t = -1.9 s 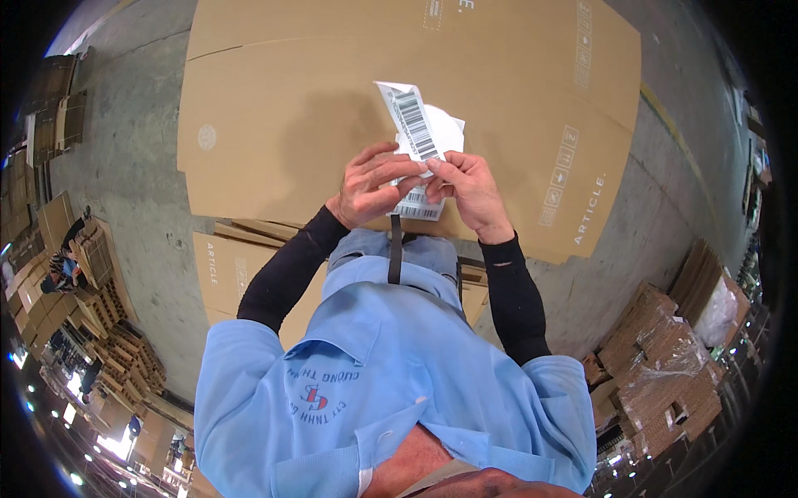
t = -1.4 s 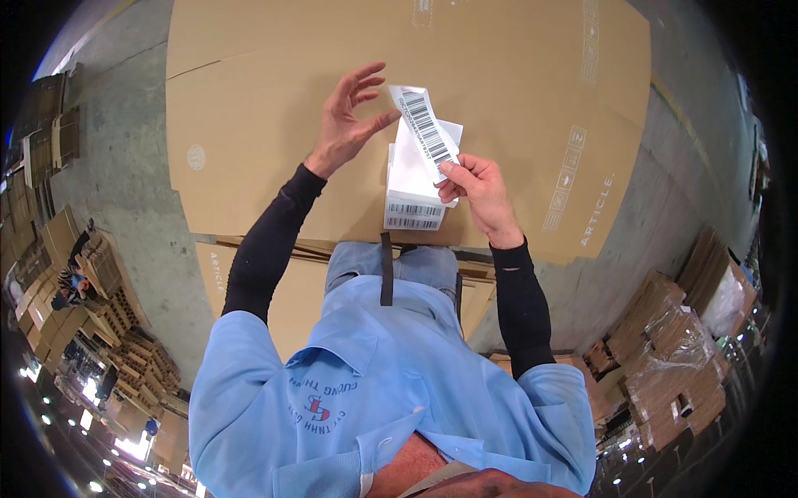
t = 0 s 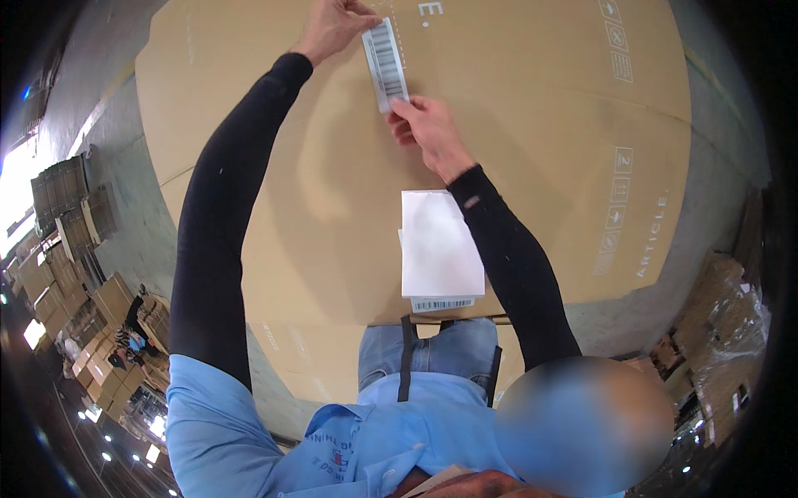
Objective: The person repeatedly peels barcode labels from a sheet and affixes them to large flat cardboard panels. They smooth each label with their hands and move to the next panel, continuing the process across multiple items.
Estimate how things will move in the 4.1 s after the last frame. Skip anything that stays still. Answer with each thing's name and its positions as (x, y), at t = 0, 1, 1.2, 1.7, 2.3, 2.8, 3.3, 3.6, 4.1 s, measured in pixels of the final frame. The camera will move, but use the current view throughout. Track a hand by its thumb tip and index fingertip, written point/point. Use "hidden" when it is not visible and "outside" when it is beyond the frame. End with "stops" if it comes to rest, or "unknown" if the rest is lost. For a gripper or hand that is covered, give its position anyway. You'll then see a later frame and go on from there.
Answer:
white barcode label: (387, 65) (388, 39) (388, 39) (387, 39) (385, 33) (385, 35) (384, 31) (372, 38) (372, 38)
large flat cardboard panel: (411, 143) (411, 143) (411, 143) (411, 143) (411, 143) (411, 143) (411, 143) (411, 143) (448, 135)
left hand: (375, 21)/(357, 17) (383, 3)/(373, 3) (386, 5)/(376, 4) (378, 24)/(359, 20) (397, 94)/(387, 75) (407, 113)/(393, 85) (436, 83)/(412, 59) (411, 207)/(399, 182) (395, 259)/(376, 244)
right hand: (394, 103)/(391, 115) (391, 70)/(389, 80) (393, 70)/(390, 80) (393, 69)/(392, 78) (400, 75)/(394, 84) (514, 122)/(520, 113) (504, 118)/(514, 109) (489, 114)/(500, 107) (443, 255)/(457, 236)

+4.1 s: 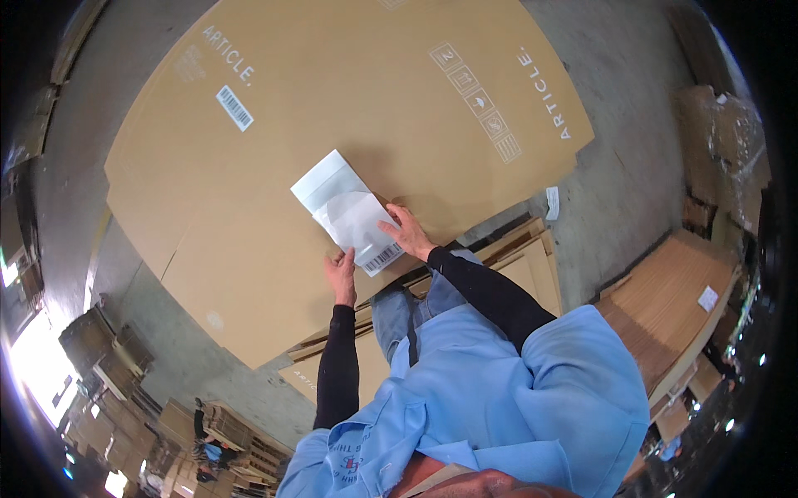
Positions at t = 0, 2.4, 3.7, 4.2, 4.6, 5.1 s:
white barcode label: (234, 108) (182, 273) (386, 450) (455, 394) (448, 400) (443, 405)
folded strip of barcode labels: (349, 214) (122, 304) (525, 489) (570, 347) (592, 319) (616, 404)
large flat cardboard panel: (337, 137) (268, 430) (405, 443) (441, 386) (437, 381) (437, 375)
left hand: (348, 250)/(335, 249) (107, 373)/(93, 376) (507, 464)/(513, 466) (572, 327)/(567, 321) (621, 284)/(608, 274) (622, 368)/(621, 358)

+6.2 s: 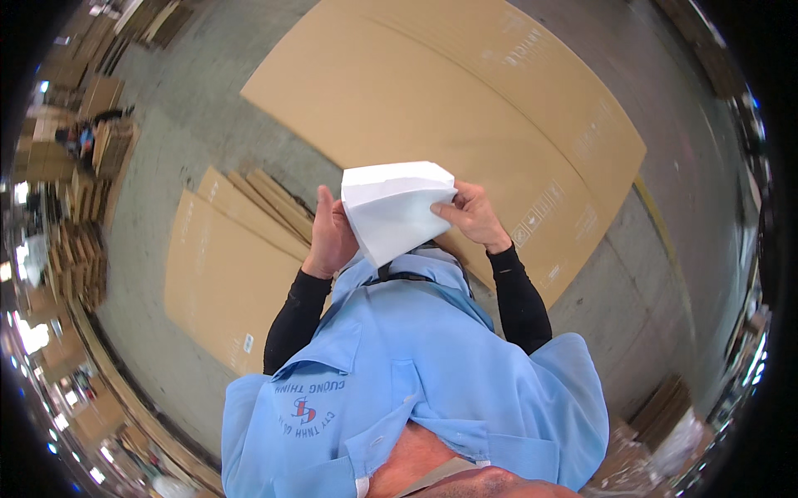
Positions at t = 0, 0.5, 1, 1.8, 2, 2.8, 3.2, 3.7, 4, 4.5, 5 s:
folded strip of barcode labels: (395, 208) (392, 127) (393, 98) (420, 162) (424, 160) (392, 143) (358, 128) (342, 123) (359, 143) (400, 147) (404, 149)
white barcode label: hidden hidden hidden hidden hidden hidden hidden (339, 111) (342, 98) (378, 95) (377, 101)
left hand: (344, 197)/(370, 187) (400, 159)/(409, 151) (371, 54)/(374, 49) (414, 194)/(419, 161) (432, 199)/(442, 171) (328, 65)/(330, 61) (299, 38)/(305, 37) (305, 37)/(312, 36) (309, 53)/(298, 44) (386, 99)/(377, 90) (383, 99)/(385, 94)
right hand: (434, 206)/(425, 186) (529, 182)/(500, 156) (448, 145)/(463, 130) (454, 150)/(463, 145) (454, 149)/(462, 142) (415, 138)/(406, 129) (401, 114)/(390, 104) (383, 105)/(375, 100) (386, 102)/(381, 100) (391, 110)/(389, 106) (388, 115)/(387, 109)

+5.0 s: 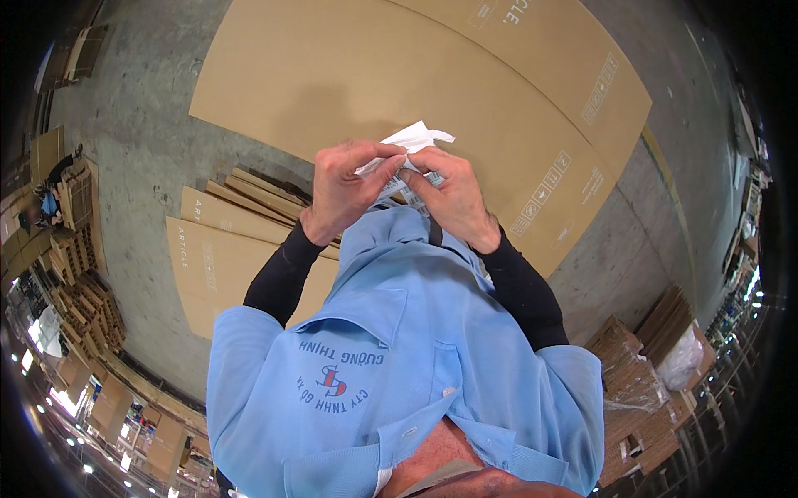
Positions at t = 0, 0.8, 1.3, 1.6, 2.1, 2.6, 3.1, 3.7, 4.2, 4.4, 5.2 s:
folded strip of barcode labels: (405, 149) (395, 128) stops
white barcode label: (389, 159) (218, 70) (426, 120) (454, 112) (479, 111) (481, 57) (494, 14) stops
left hand: (398, 160)/(399, 152) (239, 90)/(234, 107) (417, 170)/(376, 183) (422, 175)/(377, 168) (436, 87)/(428, 83) (464, 38)/(451, 31) (489, 2)/outside (489, 1)/outside (489, 1)/outside (486, 14)/(487, 5) (466, 43)/(462, 27)
right hand: (405, 175)/(402, 164) (442, 133)/(449, 119) (443, 125)/(425, 112) (452, 123)/(445, 125) (452, 130)/(447, 125) (447, 99)/(441, 110) (463, 28)/(454, 32) (466, 26)/(458, 30) (464, 27)/(457, 31) (465, 27)/(457, 31) (458, 49)/(451, 51)

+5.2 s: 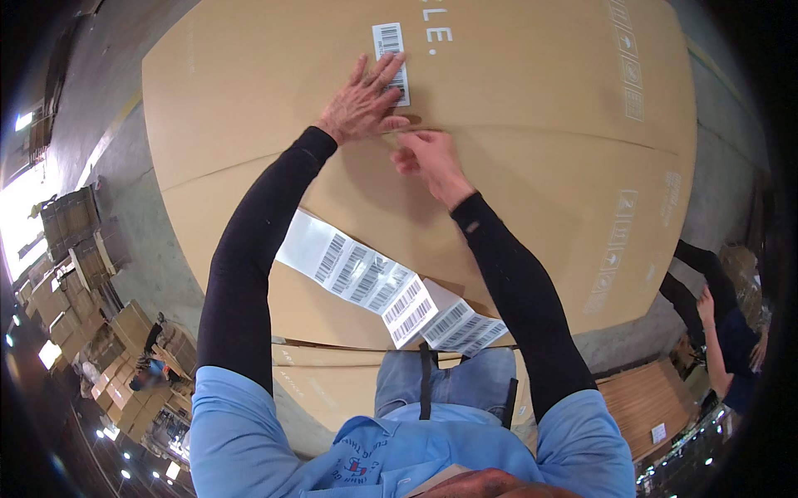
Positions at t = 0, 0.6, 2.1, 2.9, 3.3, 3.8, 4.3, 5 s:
folded strip of barcode labels: (389, 289) (389, 289) (376, 287) (401, 317) (491, 331) (508, 323) (480, 266) (492, 276)
white barcode label: (330, 258) (330, 258) (338, 247) (380, 309) (470, 325) (489, 313) (354, 202) (633, 315)
left hand: (407, 119)/(388, 94) (424, 71)/(404, 40) (339, 268)/(326, 275) (346, 311)/(326, 308) (474, 329)/(477, 334) (477, 315)/(480, 309) (308, 223)/(280, 240) (605, 333)/(614, 313)
right hand: (403, 137)/(398, 143) (531, 174)/(543, 162) (376, 237)/(387, 205) (425, 325)/(424, 313) (476, 330)/(473, 319) (490, 328)/(493, 313) (513, 235)/(525, 221) (624, 318)/(612, 312)

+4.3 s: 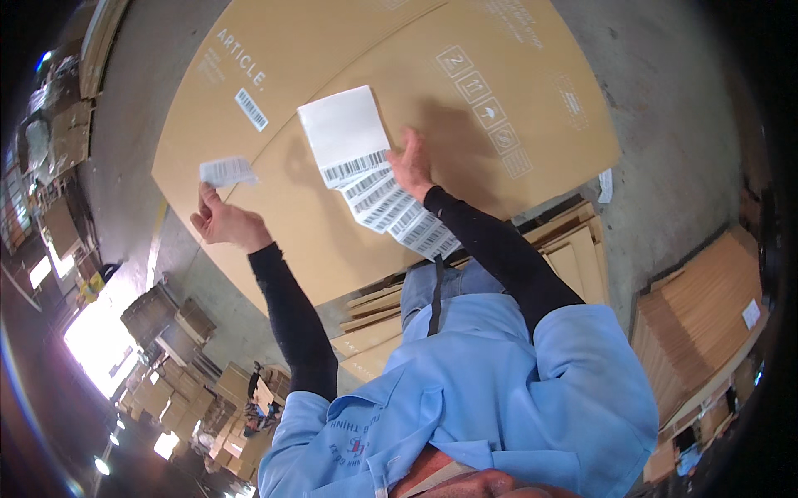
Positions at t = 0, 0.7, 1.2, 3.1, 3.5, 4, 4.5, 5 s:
folded strip of barcode labels: (368, 177) (390, 180) stops
white barcode label: (228, 172) (518, 132) (573, 132) (570, 105) (572, 104) (574, 106) (578, 112) (575, 119)
left hand: (209, 185)/(205, 195) (503, 169)/(485, 143) (540, 111)/(527, 107) (545, 84)/(540, 74) (548, 83)/(540, 72) (552, 85)/(542, 78) (547, 84)/(545, 75) (558, 131)/(548, 103)
right hand: (387, 143)/(397, 129) (526, 147)/(513, 150) (582, 160)/(568, 161) (570, 130)/(565, 142) (571, 128)/(568, 139) (572, 131)/(571, 143) (575, 141)/(574, 152) (582, 155)/(583, 159)

